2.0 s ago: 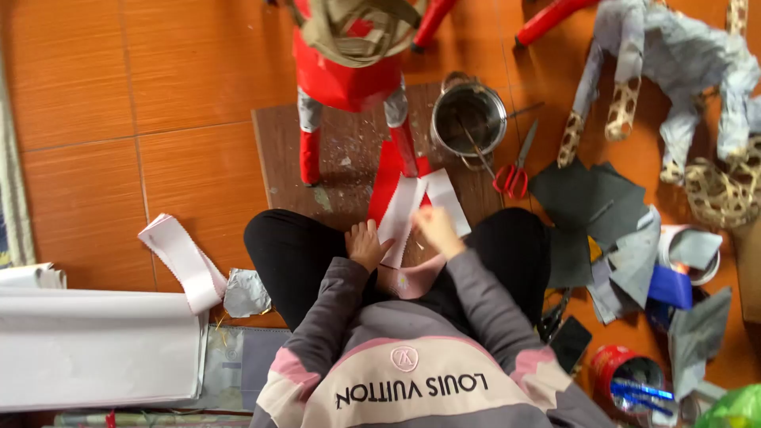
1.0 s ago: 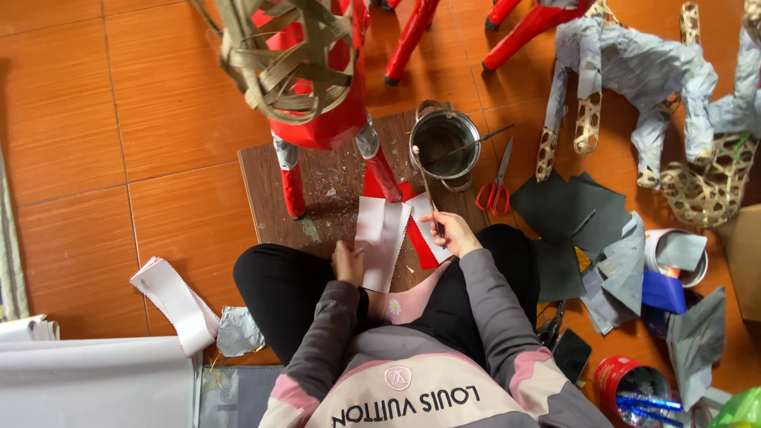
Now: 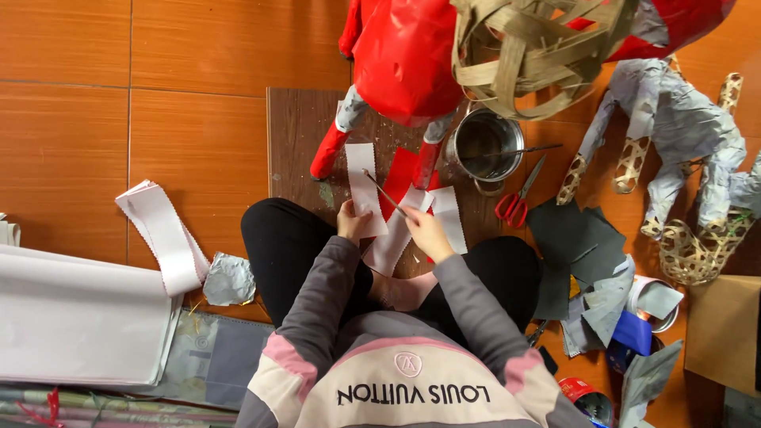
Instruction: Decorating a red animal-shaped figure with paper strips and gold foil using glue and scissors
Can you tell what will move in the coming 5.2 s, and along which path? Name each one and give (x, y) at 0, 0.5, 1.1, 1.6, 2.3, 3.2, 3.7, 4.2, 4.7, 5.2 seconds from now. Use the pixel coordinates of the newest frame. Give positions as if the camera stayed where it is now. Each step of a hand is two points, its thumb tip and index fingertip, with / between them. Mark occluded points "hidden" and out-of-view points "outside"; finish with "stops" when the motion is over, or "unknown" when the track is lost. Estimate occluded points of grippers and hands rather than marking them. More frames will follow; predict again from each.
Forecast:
red animal figure with woven bamboo head: (414, 65) (414, 65) (414, 65) (414, 65) (414, 65) (414, 65) (417, 24) (415, 33) (426, 65) (415, 62)
thin glue brush: (385, 195) (378, 211) (392, 206) (391, 181) (461, 202) hidden hidden hidden hidden hidden
red paper strip with white back: (364, 188) (358, 187) (357, 186) (360, 191) (363, 187) (447, 142) outside hidden hidden hidden
left hand: (375, 210)/(356, 196) (365, 214)/(362, 215) (362, 211)/(357, 211) (367, 222)/(350, 214) (365, 225)/(363, 218) (368, 117)/(366, 90) outside outside outside outside
right hand: (406, 218)/(399, 205) (398, 238)/(391, 226) (413, 247)/(406, 223) (404, 208)/(396, 187) (468, 244)/(466, 226) (515, 162)/(517, 152) outside outside outside outside

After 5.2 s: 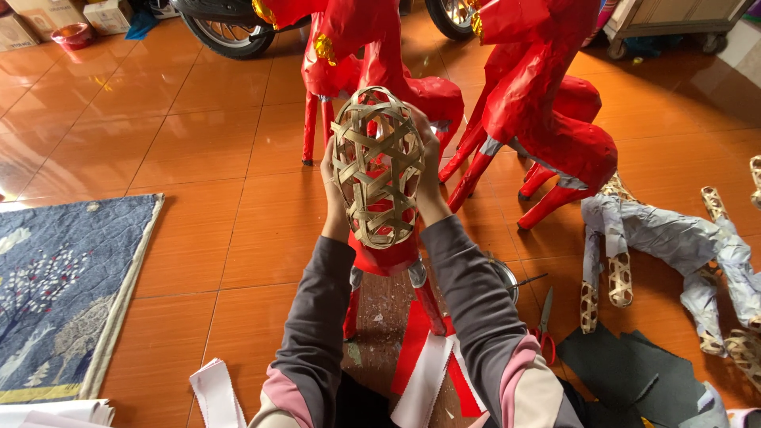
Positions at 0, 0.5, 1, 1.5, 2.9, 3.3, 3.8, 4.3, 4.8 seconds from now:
thin glue brush: hidden hidden hidden (486, 294) (421, 359) (397, 338) (419, 404) (378, 327) (392, 339)
red paper strip with white back: (423, 379) (423, 379) (423, 379) (425, 369) (394, 352) (394, 357) (380, 344) (386, 351) (390, 350)
left hand: (345, 147)/(338, 132) (370, 175)/(364, 158) (293, 227)/(304, 207) (415, 399)/(401, 386) (399, 374)/(396, 364) (402, 382)/(403, 380) (383, 368)/(382, 375) (391, 377)/(392, 380) (399, 381)/(399, 373)
right hand: (420, 116)/(412, 103) (412, 170)/(401, 164) (464, 216)/(450, 195) (455, 341)/(467, 329) (447, 392)/(442, 381) (421, 365)/(411, 351) outside/(440, 424) (401, 357)/(391, 340) (417, 372)/(403, 353)

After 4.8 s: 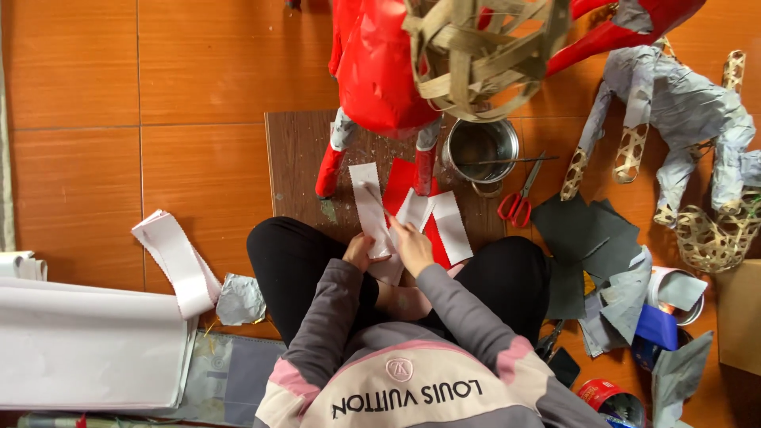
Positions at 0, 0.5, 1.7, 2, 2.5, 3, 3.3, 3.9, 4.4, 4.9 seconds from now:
red animal figure with woven bamboo head: (390, 74) (390, 74) (390, 74) (408, 61) (414, 68) (405, 48) (395, 135) (392, 182) (393, 195) (382, 187)
thin glue brush: (380, 204) (392, 209) hidden hidden hidden hidden hidden (507, 190) stops
red paper strip with white back: (370, 209) (372, 209) (432, 119) (543, 71) (714, 69) (425, 218) (409, 282) (405, 339) (406, 350) (404, 329)
left hand: (378, 238)/(377, 229) (377, 244)/(370, 221) (353, 75)/(378, 63) outside outside (370, 216)/(389, 205) (370, 344)/(393, 287) outside/(387, 353) outside/(393, 368) (369, 374)/(380, 335)
right hand: (403, 236)/(389, 217) (413, 239)/(405, 226) (474, 41)/(454, 52) outside outside (478, 200)/(432, 183) (480, 273)/(461, 271) (476, 354)/(428, 331) (462, 409)/(444, 349) (438, 373)/(435, 333)

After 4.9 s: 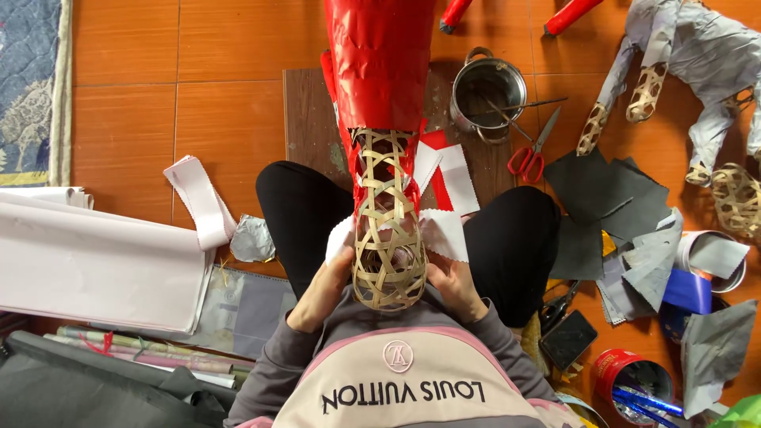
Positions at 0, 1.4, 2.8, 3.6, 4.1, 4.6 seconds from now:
red animal figure with woven bamboo head: (380, 107) (376, 95) (382, 71) (398, 38) outside outside
red paper strip with white back: (396, 235) (381, 218) (385, 192) (420, 177) hidden hidden
left hand: (350, 236)/(368, 222) (387, 231)/(362, 193) (386, 230)/(359, 158) (400, 185)/(400, 158) (335, 56)/(339, 31) (314, 49)/outside
right hand: (422, 266)/(422, 232) (399, 251)/(409, 197) (416, 204)/(427, 190) (454, 172)/(470, 142) (450, 29)/(445, 12) outside

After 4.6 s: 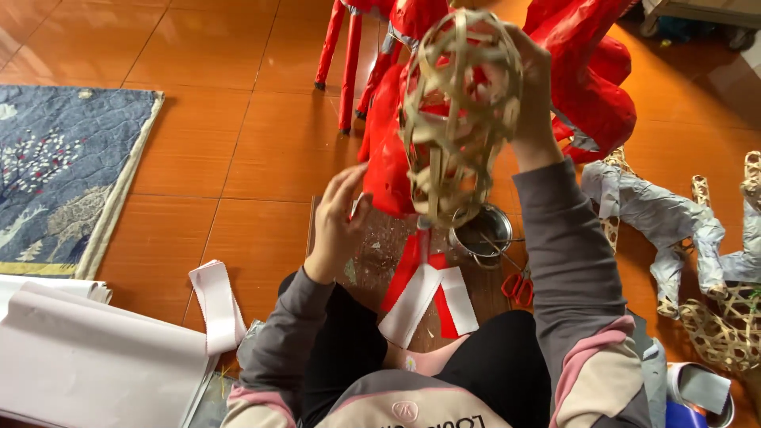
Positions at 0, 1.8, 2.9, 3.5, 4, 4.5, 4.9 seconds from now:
red animal figure with woven bamboo head: (410, 149) (400, 152) (401, 159) (397, 169) stops
thin glue brush: (497, 250) (497, 250) (497, 250) (497, 250) (483, 236) (461, 246) (461, 239)
red paper strip with white back: (410, 306) (410, 306) (410, 306) (411, 298) (403, 287) (388, 283) (381, 283)
left hand: (364, 196)/(365, 168) (376, 221)/(350, 171) (381, 197)/(360, 154) (363, 298)/(362, 289) (389, 315)/(379, 311) (379, 305)/(377, 300) (379, 302)/(374, 301)
right hand: (466, 58)/(468, 32) (488, 107)/(485, 101) unknown

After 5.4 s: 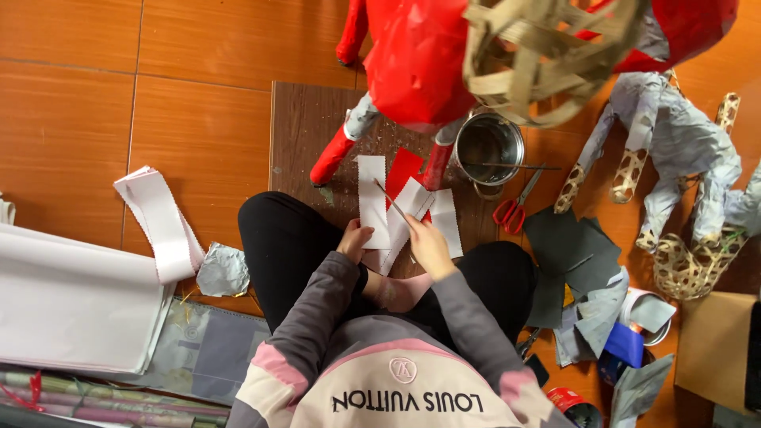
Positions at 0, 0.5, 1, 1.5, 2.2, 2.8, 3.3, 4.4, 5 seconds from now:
thin glue brush: (394, 204) (393, 239) (395, 197) (417, 196) (453, 187) (481, 179) (481, 179) hidden hidden
gold foil sheet: (568, 295) (568, 295) (568, 295) (568, 295) (568, 295) (568, 295) (569, 294) (486, 197) (526, 119)
left hand: (376, 227)/(364, 217) (366, 224)/(365, 224) (368, 225)/(365, 226) (372, 231)/(374, 232) (370, 237)/(369, 231) (367, 246)/(368, 247) (368, 235)/(365, 232) (337, 160)/(353, 132) outside
right hand: (413, 229)/(404, 214) (418, 268)/(407, 253) (411, 235)/(403, 210) (426, 223)/(425, 209) (525, 226)/(538, 215) (566, 310)/(564, 307) (569, 305)/(562, 307) (611, 182)/(626, 156) (760, 70)/outside

